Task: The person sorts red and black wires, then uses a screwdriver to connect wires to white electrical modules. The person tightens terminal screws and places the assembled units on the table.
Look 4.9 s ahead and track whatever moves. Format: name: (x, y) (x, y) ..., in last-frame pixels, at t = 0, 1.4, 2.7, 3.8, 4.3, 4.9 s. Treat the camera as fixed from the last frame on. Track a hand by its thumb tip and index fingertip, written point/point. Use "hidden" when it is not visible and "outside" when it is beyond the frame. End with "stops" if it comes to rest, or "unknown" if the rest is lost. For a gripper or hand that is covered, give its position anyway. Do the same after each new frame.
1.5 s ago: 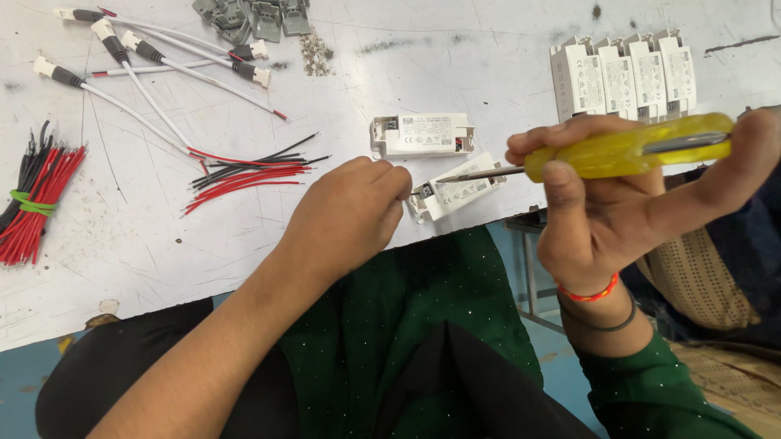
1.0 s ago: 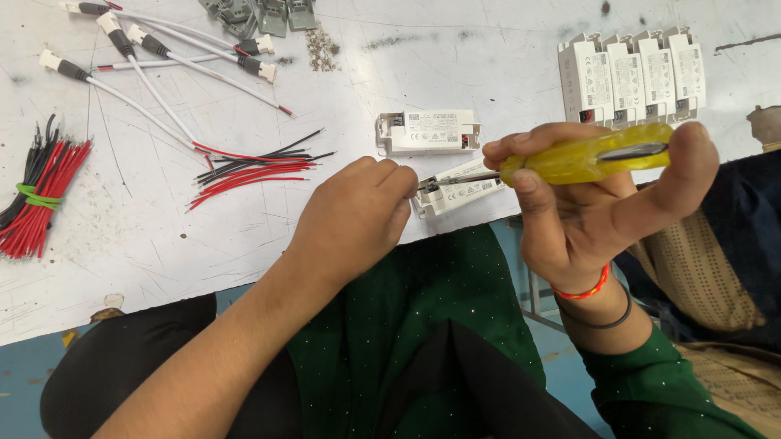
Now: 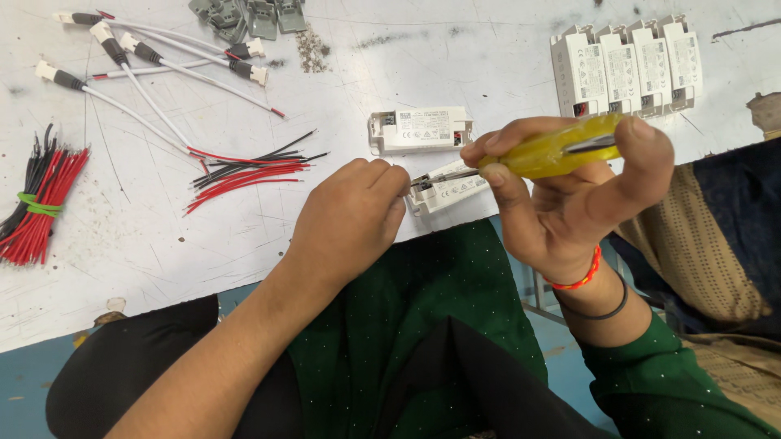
yellow-handled screwdriver: (533, 159) (592, 154) (555, 167) (543, 165) (542, 164) (543, 156)
short black wire: (412, 183) (362, 187) stops
left hand: (397, 200)/(400, 191) (258, 145)/(255, 129) (407, 206)/(403, 203) (401, 212)/(406, 204) (404, 205)/(401, 206) (403, 208)/(411, 194)
right hand: (491, 160)/(614, 128) (569, 152)/(726, 135) (508, 163)/(657, 140) (491, 167)/(615, 135) (493, 170)/(619, 134) (492, 168)/(632, 123)

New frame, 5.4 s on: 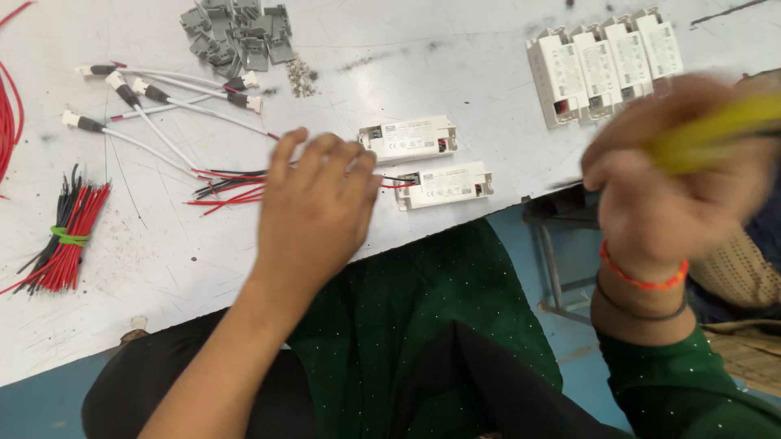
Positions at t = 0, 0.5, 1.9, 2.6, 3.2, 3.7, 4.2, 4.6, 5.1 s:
yellow-handled screwdriver: (689, 144) (493, 173) (507, 158) (526, 155) (525, 155) (525, 155) (525, 154) (528, 155) (518, 177)
white LED driver module: (443, 185) (445, 188) (461, 189) (466, 192) (466, 193) (466, 193) (463, 193) (468, 192) (472, 192)
short black wire: (386, 178) hidden (435, 232) (439, 235) (438, 234) (438, 235) (436, 235) (436, 232) (415, 213)
short red wire: (387, 187) hidden (438, 236) (442, 238) (441, 237) (441, 238) (439, 236) (439, 234) (428, 207)
left hand: (373, 180)/(365, 162) (405, 198)/(387, 207) (436, 249)/(424, 244) (438, 253)/(422, 251) (436, 251)/(422, 251) (436, 251)/(422, 251) (435, 251)/(419, 251) (439, 243)/(423, 245) (430, 214)/(416, 215)
right hand: (609, 151)/(641, 105) (468, 208)/(464, 155) (492, 174)/(470, 139) (504, 170)/(485, 136) (503, 168)/(486, 136) (501, 169)/(485, 136) (501, 170)/(485, 137) (499, 163)/(492, 133) (485, 219)/(481, 149)

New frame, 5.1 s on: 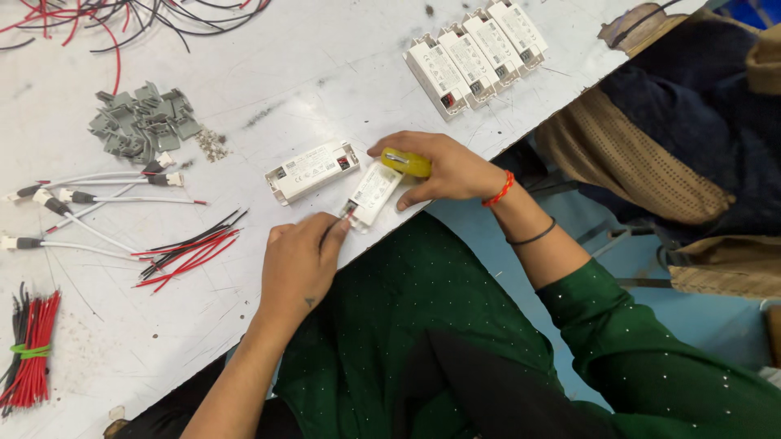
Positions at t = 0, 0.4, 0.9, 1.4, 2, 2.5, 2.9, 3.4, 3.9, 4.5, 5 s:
yellow-handled screwdriver: (412, 165) (413, 174) (419, 171) (419, 167) (420, 166) (421, 164) (421, 162) (426, 159) (424, 158) (435, 147) (432, 148)
white LED driver module: (375, 191) (377, 199) (376, 195) (374, 192) (375, 190) (375, 188) (375, 186) (379, 183) (375, 179) (388, 166) (386, 167)
short black wire: (333, 227) (326, 207) (320, 205) (319, 201) (319, 199) (318, 199) (319, 200) (322, 199) (323, 193) (334, 172) (329, 172)
short red wire: (344, 218) (329, 211) (324, 210) (322, 206) (322, 204) (322, 204) (321, 204) (325, 205) (326, 199) (336, 178) (332, 178)
left hand: (345, 224)/(338, 228) (315, 211)/(330, 206) (309, 208)/(329, 225) (306, 204)/(326, 221) (306, 201)/(328, 219) (305, 202)/(325, 221) (307, 203)/(322, 222) (311, 200)/(331, 216) (312, 199)/(332, 213) (323, 175)/(341, 186) (324, 174)/(340, 187)
right hand: (398, 212)/(368, 151) (399, 217)/(382, 171) (399, 216)/(387, 170) (397, 212)/(389, 166) (398, 211)/(390, 164) (398, 208)/(390, 163) (399, 205)/(393, 155) (404, 203)/(399, 154) (402, 199)/(396, 149) (405, 188)/(405, 142) (402, 190)/(399, 142)

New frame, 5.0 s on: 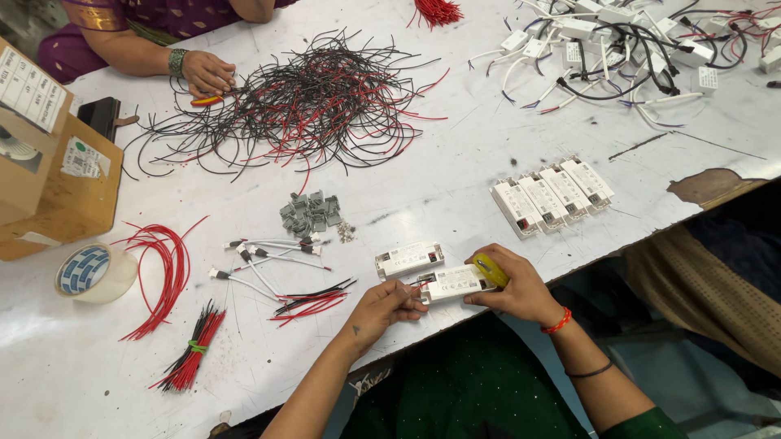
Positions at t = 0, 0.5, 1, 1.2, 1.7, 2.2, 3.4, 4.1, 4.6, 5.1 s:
yellow-handled screwdriver: (493, 272) (492, 270) (490, 268) (492, 264) (497, 271) (505, 273) (516, 266) (524, 252) (613, 162) (625, 168)
white LED driver module: (455, 284) (454, 282) (452, 279) (453, 276) (445, 291) (459, 291) (472, 274) (443, 244) outside (505, 7)
short black wire: (411, 284) (410, 281) (410, 280) (410, 277) (393, 290) (391, 292) (405, 266) (386, 206) outside outside
short red wire: (412, 289) (411, 286) (411, 285) (411, 281) (396, 297) (394, 300) (406, 272) (381, 203) outside outside
left hand: (408, 284)/(418, 298) (407, 282)/(418, 294) (404, 280)/(415, 294) (403, 278)/(411, 291) (376, 294)/(386, 312) (362, 290)/(362, 318) (424, 330)/(415, 297) (460, 245)/(448, 231) (503, 6)/(474, 3) (526, 11)/(499, 7)
right hand: (467, 303)/(467, 266) (464, 301)/(466, 264) (464, 299)/(465, 262) (464, 297)/(465, 261) (474, 306)/(465, 272) (480, 306)/(469, 272) (490, 292)/(480, 263) (507, 253)/(501, 238) (603, 161)/(613, 157) (619, 169)/(628, 160)

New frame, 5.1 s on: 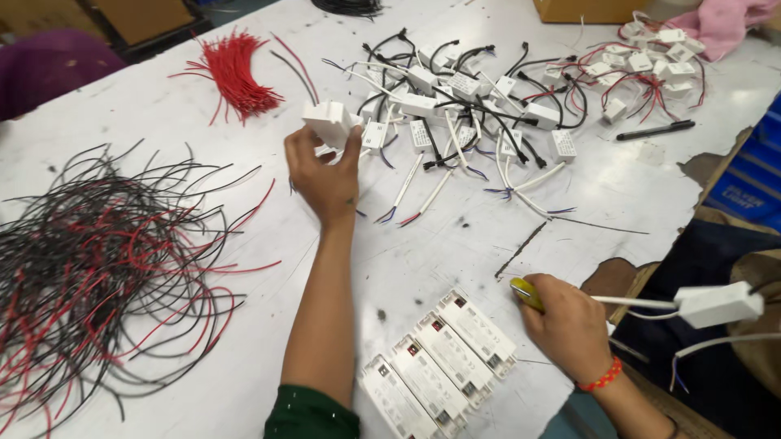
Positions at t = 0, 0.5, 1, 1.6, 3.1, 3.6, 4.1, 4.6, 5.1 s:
yellow-handled screwdriver: (530, 295) (535, 298) (536, 303) (539, 304) (544, 307) (536, 305) (486, 406) outside outside
white LED driver module: (331, 124) (340, 125) (339, 128) (342, 127) (351, 127) (346, 145) (323, 261) outside outside
short black wire: (297, 72) (309, 81) (314, 87) (317, 89) (330, 90) (323, 112) (225, 275) outside outside
short red wire: (301, 65) (312, 72) (317, 78) (320, 80) (336, 86) (327, 107) (234, 262) outside outside
left hand: (359, 126)/(324, 125) (370, 132)/(336, 128) (371, 133)/(336, 128) (373, 131)/(335, 126) (382, 133)/(345, 125) (375, 148)/(336, 138) (369, 265)/(310, 233) outside outside
right hand: (523, 297)/(529, 284) (524, 298)/(533, 288) (523, 301)/(533, 293) (528, 303)/(537, 293) (532, 305)/(541, 298) (529, 308)/(536, 296) (452, 393)/(409, 342) outside outside

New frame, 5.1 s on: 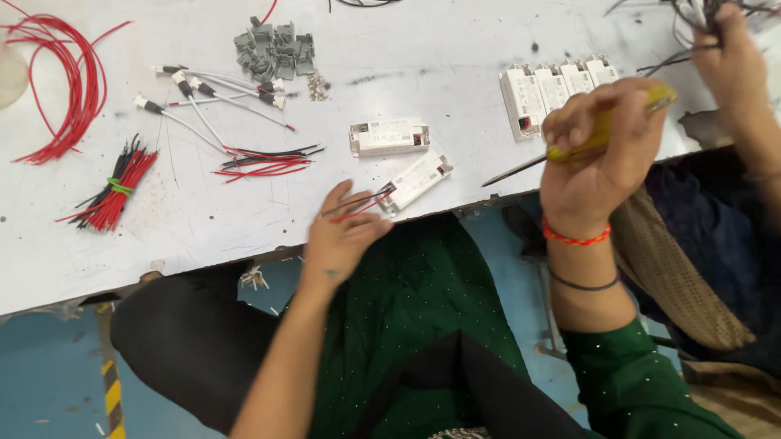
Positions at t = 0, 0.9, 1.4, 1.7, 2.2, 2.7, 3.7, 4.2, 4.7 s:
yellow-handled screwdriver: (583, 140) (452, 131) (455, 140) (446, 142) (436, 143) (432, 144) (425, 132) (487, 142) (486, 142)
short black wire: (354, 201) (390, 190) hidden hidden hidden hidden hidden (385, 192) (359, 202)
short red wire: (359, 211) hidden hidden (393, 197) (392, 198) (393, 198) (384, 193) (379, 195) (373, 198)
left hand: (386, 223)/(354, 180) (394, 198)/(380, 208) (390, 200)/(382, 211) (391, 200)/(381, 213) (390, 202)/(380, 214) (390, 201)/(380, 215) (377, 197)/(374, 206) (363, 208)/(381, 186) (374, 196)/(376, 194)
right hand: (649, 100)/(601, 118) (467, 102)/(484, 73) (475, 110)/(479, 102) (482, 113)/(470, 113) (462, 113)/(459, 112) (457, 113)/(455, 116) (445, 104)/(439, 102) (524, 124)/(508, 117) (518, 121)/(507, 118)

